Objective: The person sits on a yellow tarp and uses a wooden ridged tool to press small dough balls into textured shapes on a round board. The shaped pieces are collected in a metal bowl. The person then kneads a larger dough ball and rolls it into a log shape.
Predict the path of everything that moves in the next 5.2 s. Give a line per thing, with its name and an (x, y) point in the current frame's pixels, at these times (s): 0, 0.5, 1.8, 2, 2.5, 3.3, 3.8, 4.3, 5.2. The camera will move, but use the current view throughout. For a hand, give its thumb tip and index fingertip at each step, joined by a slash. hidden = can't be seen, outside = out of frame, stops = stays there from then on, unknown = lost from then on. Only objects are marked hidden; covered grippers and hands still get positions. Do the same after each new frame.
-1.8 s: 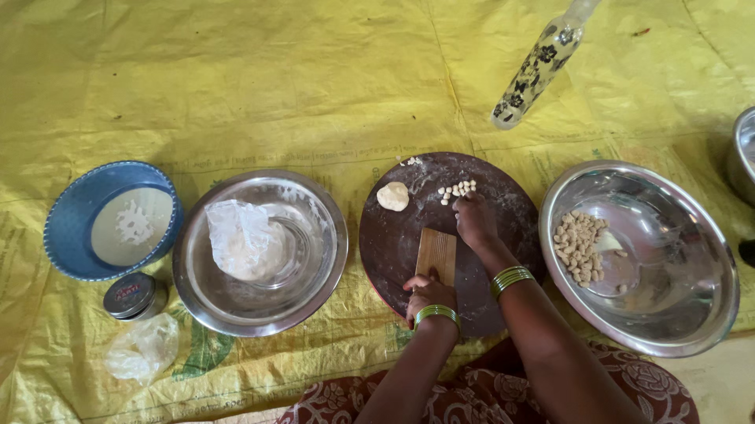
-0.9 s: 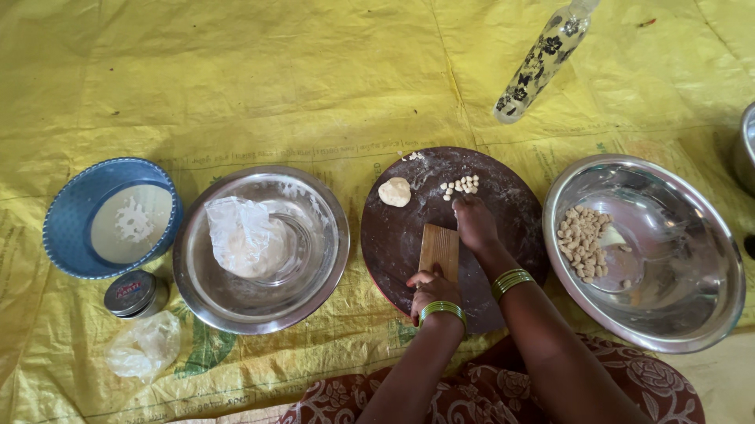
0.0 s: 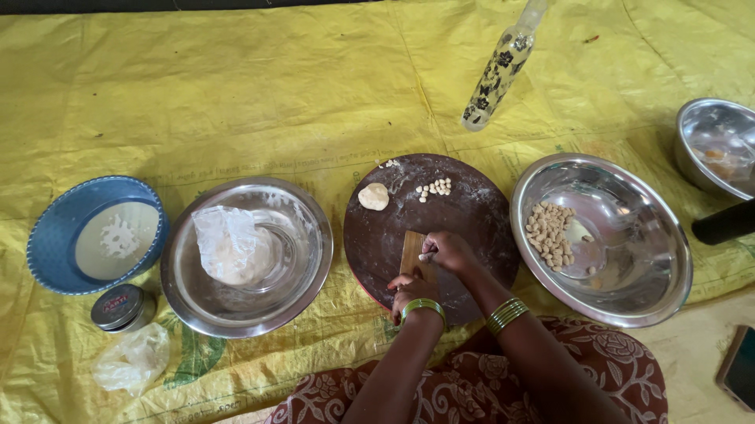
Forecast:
small dough piece: hidden hidden hidden hidden hidden (431, 236) (431, 261) (424, 262) (422, 248)
left hand: (421, 303)/(409, 269) (419, 303)/(407, 274) (423, 315)/(413, 277) (421, 316)/(412, 276) (429, 318)/(414, 282) (430, 313)/(415, 275) (430, 311)/(416, 274) (422, 312)/(414, 268) (422, 307)/(414, 270)
right hand: (421, 259)/(426, 251) (422, 248)/(427, 242) (526, 205)/(532, 206) (527, 210)/(543, 197) (425, 212)/(421, 203) (424, 233)/(426, 226) (428, 263)/(428, 257) (423, 264)/(429, 256) (430, 240)/(427, 239)

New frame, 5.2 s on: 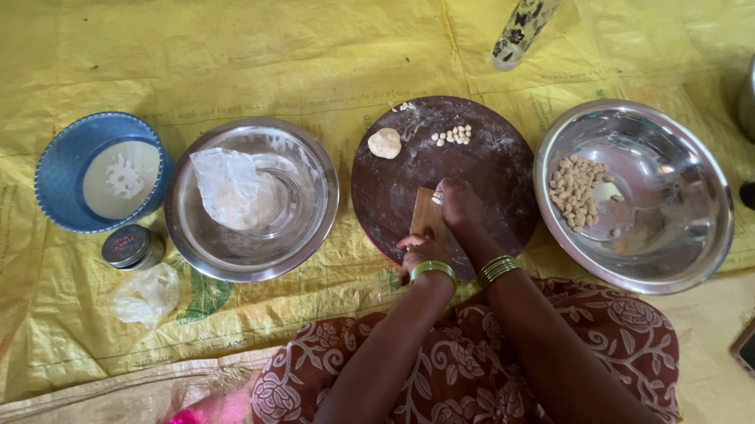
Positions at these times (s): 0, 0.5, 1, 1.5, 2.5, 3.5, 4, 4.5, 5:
left hand: (431, 262)/(426, 223) (434, 262)/(424, 227) (433, 268)/(425, 230) (438, 265)/(424, 227) (432, 260)/(423, 224) (435, 273)/(425, 232) (430, 277)/(427, 233) (428, 270)/(422, 233) (428, 271)/(422, 229)
right hand: (446, 193)/(442, 191) (433, 192)/(440, 189) (491, 171)/(492, 171) (464, 155)/(462, 145) (457, 173)/(462, 165) (496, 207)/(499, 199) (469, 207)/(470, 201) (434, 220)/(435, 213) (430, 211)/(434, 204)

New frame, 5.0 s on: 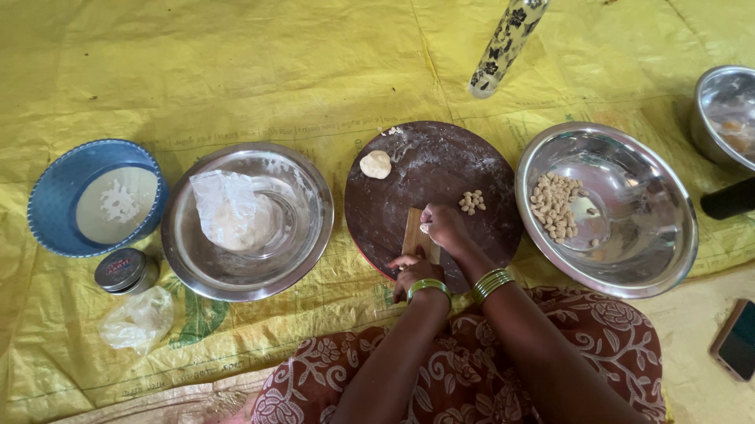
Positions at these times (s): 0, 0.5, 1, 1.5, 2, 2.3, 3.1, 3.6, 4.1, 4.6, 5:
small dough piece: (425, 228) (427, 223) (430, 219) (431, 216) (437, 211) hidden hidden hidden hidden hidden hidden
small dough piece: hidden hidden hidden hidden hidden hidden hidden (428, 237) (431, 235) (429, 225) (432, 219)
right hand: (421, 228)/(424, 221) (428, 221)/(434, 214) (436, 218)/(441, 210) (439, 208)/(439, 209) (438, 210)/(440, 206) (546, 197)/(555, 189) (465, 218)/(467, 213) (426, 237)/(430, 231) (430, 237)/(442, 222) (429, 223)/(440, 212) (431, 211)/(441, 206)

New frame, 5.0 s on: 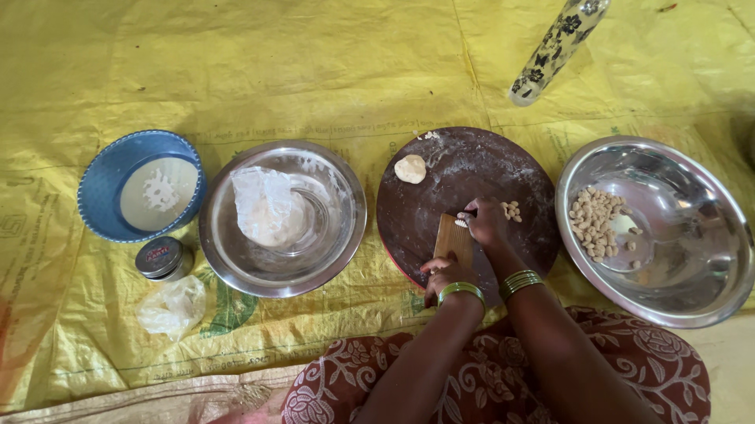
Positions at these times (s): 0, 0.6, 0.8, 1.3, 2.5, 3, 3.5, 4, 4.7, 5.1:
small dough piece: hidden hidden hidden hidden (469, 235) (464, 238) (462, 225) (463, 221) hidden hidden
left hand: (459, 290)/(445, 249) (454, 287)/(447, 249) (454, 277)/(444, 247) (457, 295)/(452, 255) (479, 285)/(464, 249) (477, 288)/(468, 242) (473, 293)/(466, 269) (476, 291)/(462, 252) (472, 293)/(459, 250) (465, 283)/(454, 245)
right hand: (460, 214)/(470, 209) (523, 199)/(527, 199) (575, 208)/(585, 200) (498, 213)/(498, 207) (465, 234)/(466, 230) (465, 237)/(465, 233) (466, 220)/(465, 219) (466, 209)/(470, 208) (565, 192)/(566, 191) (524, 209)/(521, 205)

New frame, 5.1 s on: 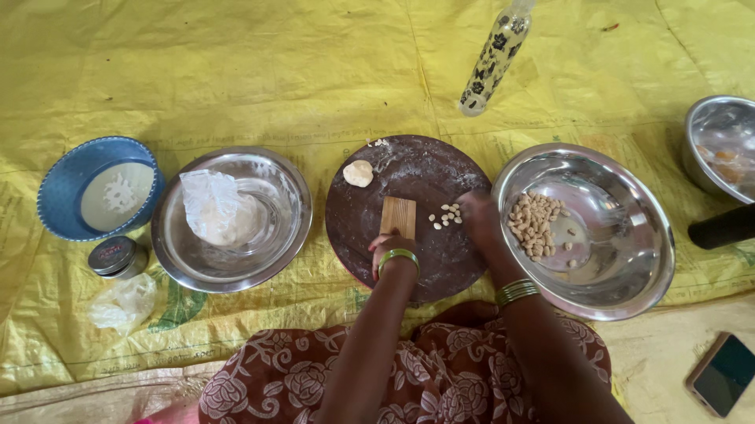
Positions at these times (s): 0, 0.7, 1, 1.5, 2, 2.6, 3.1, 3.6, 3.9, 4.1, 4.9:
left hand: (398, 270)/(393, 236) (394, 250)/(388, 222) (395, 256)/(390, 226) (396, 262)/(393, 227) (389, 269)/(398, 241) (390, 267)/(393, 246) (395, 264)/(391, 230) (398, 262)/(393, 230) (397, 267)/(393, 233) (397, 265)/(395, 232) (402, 258)/(394, 230)
right hand: (465, 204)/(462, 201) (412, 211)/(413, 203) (402, 214)/(406, 208) (407, 221)/(411, 215) (402, 212)/(412, 206) (411, 198)/(418, 194) (410, 190)/(421, 198) (484, 178)/(493, 186) (476, 192)/(480, 187) (435, 209)/(432, 205) (407, 226)/(407, 220)

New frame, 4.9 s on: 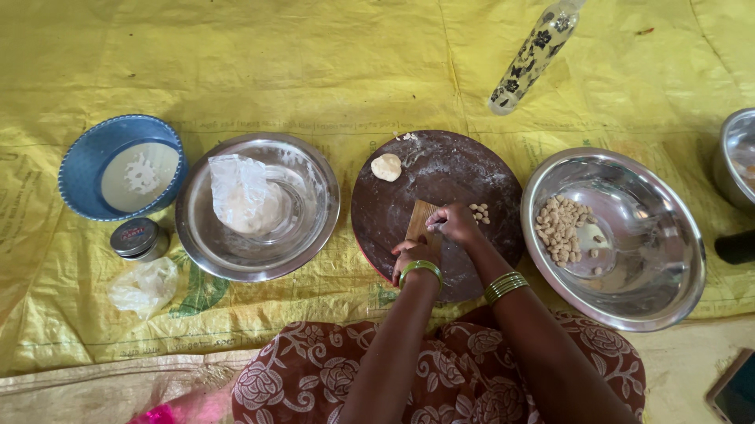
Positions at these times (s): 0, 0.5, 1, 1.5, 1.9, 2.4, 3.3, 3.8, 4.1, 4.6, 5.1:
small dough piece: (431, 226) (434, 220) (439, 212) (434, 209) hidden hidden hidden hidden hidden hidden hidden
right hand: (430, 229)/(429, 222) (431, 219)/(439, 213) (438, 206)/(447, 205) (427, 206)/(441, 205) (568, 197)/(576, 199) (474, 220)/(477, 216) (430, 230)/(431, 223) (431, 220)/(440, 212) (435, 208)/(446, 203) (462, 201)/(469, 203) (476, 215)/(476, 208)

